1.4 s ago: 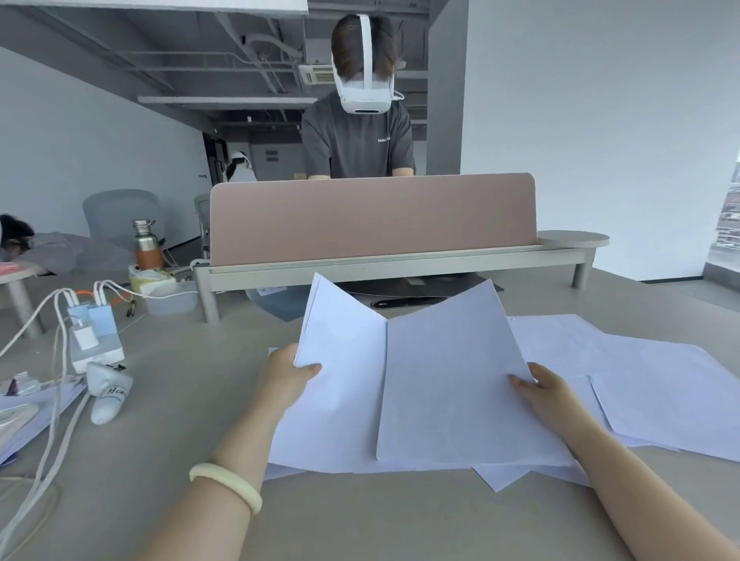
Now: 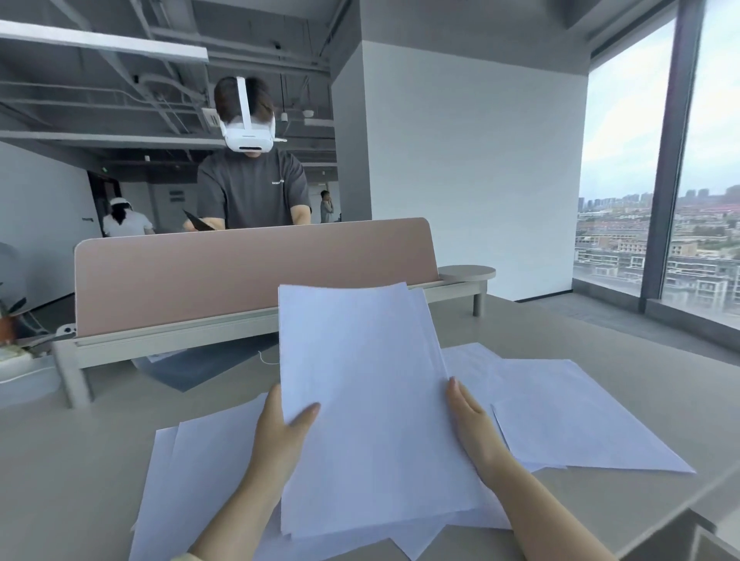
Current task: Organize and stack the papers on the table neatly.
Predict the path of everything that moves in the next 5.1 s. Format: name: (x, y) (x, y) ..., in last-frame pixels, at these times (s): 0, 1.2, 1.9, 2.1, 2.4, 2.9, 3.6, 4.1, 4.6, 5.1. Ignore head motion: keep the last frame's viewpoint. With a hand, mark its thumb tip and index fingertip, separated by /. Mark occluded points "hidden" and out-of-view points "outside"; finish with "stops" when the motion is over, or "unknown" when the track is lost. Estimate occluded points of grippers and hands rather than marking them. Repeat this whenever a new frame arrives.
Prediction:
stack of white papers: (368, 407) (388, 385) (392, 445) (392, 444) (394, 446) (394, 450) (394, 449) (396, 439) (381, 352) (380, 355)
white paper sheet: (572, 416) (572, 416) (598, 411) (612, 408) (614, 400) (497, 394) (411, 440) hidden hidden hidden
left hand: (317, 402)/(306, 373) (336, 391)/(340, 374) (349, 437)/(344, 430) (348, 438)/(347, 429) (349, 437)/(349, 431) (353, 436)/(352, 429) (366, 441)/(356, 432) (354, 442)/(349, 421) (342, 371)/(326, 341) (343, 372)/(338, 359)
right hand: (443, 378)/(420, 382) (441, 394)/(437, 388) (541, 445)/(542, 440) (578, 439)/(572, 423) (589, 431)/(579, 425) (492, 423)/(479, 429) (440, 415)/(452, 396) (450, 414)/(467, 389) (435, 365)/(441, 349) (433, 388)/(439, 382)

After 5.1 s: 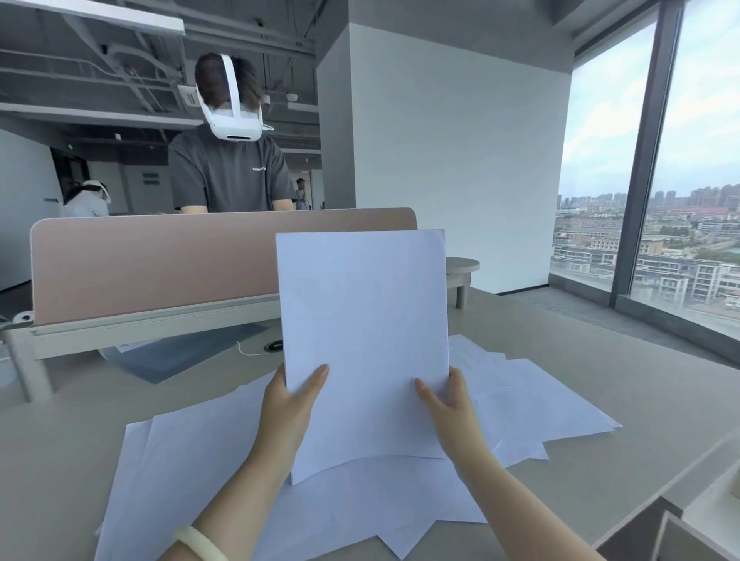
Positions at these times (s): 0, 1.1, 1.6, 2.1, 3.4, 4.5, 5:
stack of white papers: (365, 347) (353, 434) (353, 434) (365, 440) (348, 322) (332, 398) (326, 390)
white paper sheets: (191, 457) (203, 489) (197, 473) (274, 299) hidden hidden hidden
left hand: (327, 364)/(321, 351) (206, 461)/(169, 437) (175, 444)/(164, 430) (262, 281)/(258, 278) (303, 336)/(286, 314) (291, 392)/(289, 377) (283, 391)/(284, 380)
right hand: (418, 380)/(425, 374) (401, 424)/(397, 417) (401, 422)/(395, 416) (406, 414)/(401, 410) (413, 351)/(410, 324) (431, 397)/(442, 368) (393, 427)/(389, 390)

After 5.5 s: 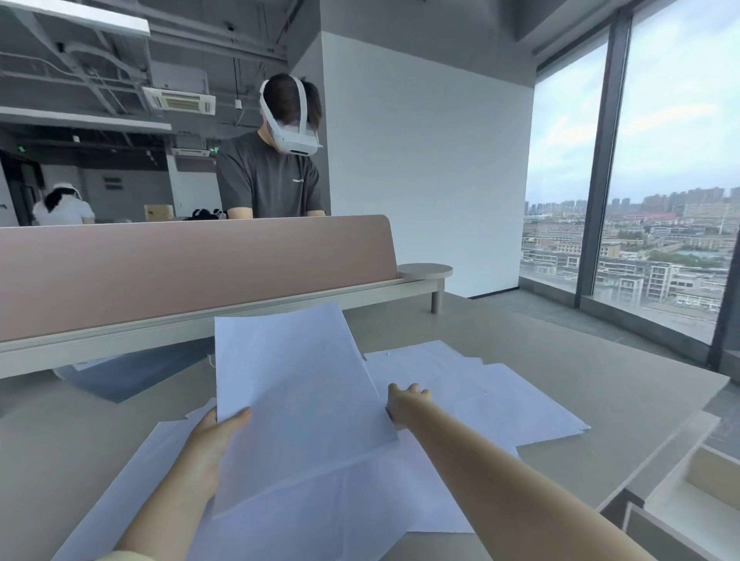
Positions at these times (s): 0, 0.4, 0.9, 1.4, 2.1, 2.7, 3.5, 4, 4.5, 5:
stack of white papers: (298, 403) (299, 404) (301, 420) (306, 444) (303, 468) (332, 401) (344, 369) (355, 430) (361, 434) (363, 433)
white paper sheet: (382, 474) (389, 474) (402, 364) (347, 371) (348, 355) (322, 405) hidden hidden hidden hidden
white paper sheet: hidden hidden hidden hidden hidden (262, 528) (262, 528) (227, 485) (235, 474) (225, 356)
left hand: (252, 407)/(252, 392) (254, 408)/(255, 395) (256, 420)/(257, 410) (258, 421)/(263, 410) (265, 418)/(264, 407) (273, 382)/(277, 378) (268, 360)/(276, 353) (221, 469)/(169, 441) (225, 472)/(207, 452) (147, 354)/(146, 338)
right hand: (391, 405)/(403, 391) (385, 420)/(394, 406) (434, 329)/(438, 334) (404, 345)/(401, 352) (413, 345)/(415, 348) (384, 378)/(384, 382) (393, 371)/(388, 364) (395, 417)/(389, 411) (402, 417)/(398, 412) (403, 417)/(397, 409)

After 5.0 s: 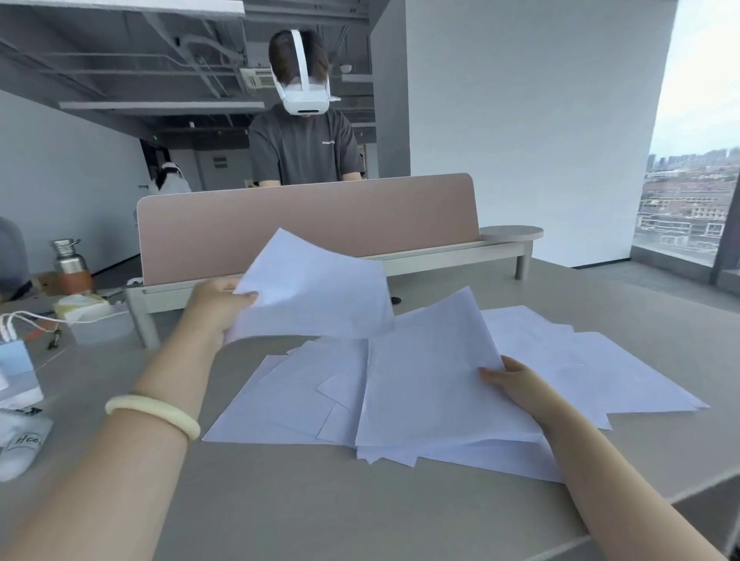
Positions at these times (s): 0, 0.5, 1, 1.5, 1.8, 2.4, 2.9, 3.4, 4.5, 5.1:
stack of white papers: (437, 382) (443, 371) (385, 315) (374, 315) (351, 344) (316, 389) (305, 374) (319, 393) (326, 383) (342, 398)
white paper sheet: (318, 295) (421, 358) hidden hidden hidden hidden hidden hidden hidden hidden
white paper sheets: hidden hidden hidden hidden (487, 360) (449, 382) (422, 348) (422, 387) (437, 364) (466, 407)
left hand: (259, 294)/(257, 281) (370, 372)/(362, 373) (348, 332)/(339, 309) (339, 334)/(332, 317) (319, 355)/(314, 334) (281, 395)/(284, 383) (268, 383)/(269, 374) (282, 398)/(282, 382) (293, 382)/(292, 368) (314, 395)/(307, 379)
right hand: (478, 370)/(472, 364) (485, 359)/(476, 355) (439, 317)/(433, 304) (429, 326)/(424, 312) (413, 339)/(408, 336) (445, 386)/(464, 353) (470, 365)/(447, 366) (483, 391)/(458, 351) (453, 378)/(449, 368) (463, 368)/(469, 357)

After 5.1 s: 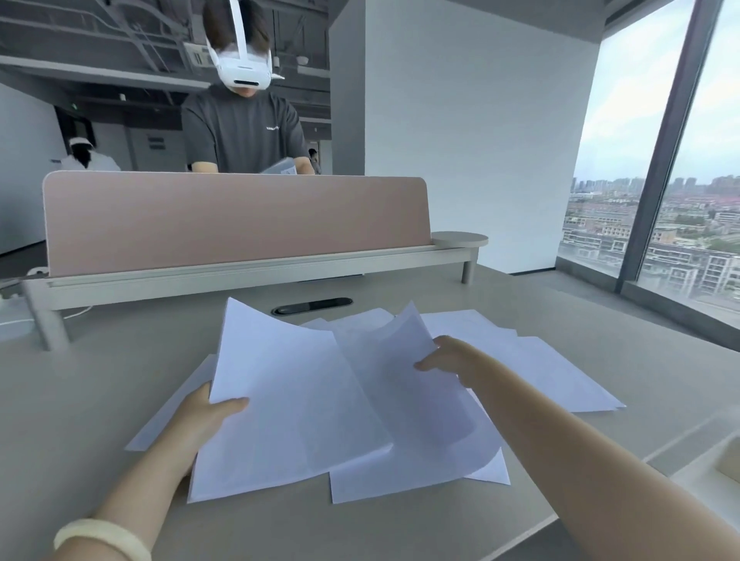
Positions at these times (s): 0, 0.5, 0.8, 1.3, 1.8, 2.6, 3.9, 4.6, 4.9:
stack of white papers: (289, 405) (317, 406) (316, 403) (314, 437) (329, 414) (333, 318) (301, 403) (305, 398) (311, 396)
white paper sheets: (416, 411) (430, 407) (417, 346) (350, 299) hidden hidden hidden hidden hidden
white paper sheet: hidden hidden (434, 441) (434, 441) (434, 441) (434, 441) (434, 424) (433, 416) (420, 301)
left hand: (258, 402)/(250, 386) (276, 400)/(272, 384) (277, 399)/(280, 385) (284, 385)/(284, 381) (278, 401)/(280, 381) (294, 307)/(280, 288) (265, 393)/(268, 389) (267, 387)/(272, 381) (276, 388)/(277, 372)
right hand: (415, 370)/(420, 360) (420, 382)/(424, 371) (450, 309)/(444, 310) (391, 293)/(397, 296) (369, 363)/(388, 379) (391, 309)/(403, 308) (407, 397)/(422, 349) (400, 370)/(411, 360) (447, 267)/(452, 262)

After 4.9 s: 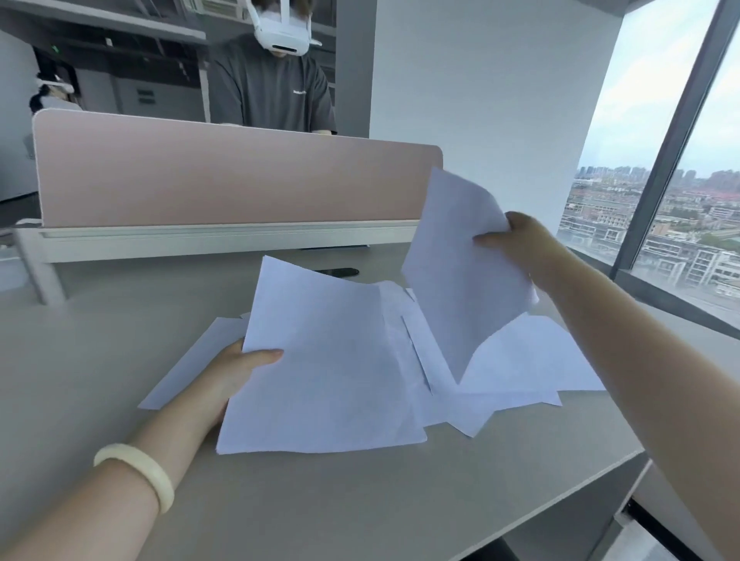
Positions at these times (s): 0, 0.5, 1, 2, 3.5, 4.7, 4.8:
stack of white papers: (324, 364) (323, 382) (335, 375) (342, 270) (302, 392) (305, 387) (307, 387)
white paper sheet: (465, 268) (349, 343) (324, 377) hidden hidden hidden hidden
white paper sheet: hidden hidden hidden (483, 366) (306, 370) hidden hidden
white paper sheet: hidden hidden hidden (545, 357) (545, 357) (529, 348) (466, 324)
left hand: (289, 354)/(289, 339) (287, 345)/(293, 343) (291, 347)/(290, 332) (300, 298)/(297, 283) (238, 335)/(252, 370) (254, 388)/(263, 378) (255, 386)/(264, 375)
right hand: (473, 239)/(477, 234) (395, 355)/(400, 346) (390, 359)/(400, 374) (391, 317)/(397, 311) (376, 403)/(342, 414) (476, 347)/(454, 337) (437, 337)/(412, 320)

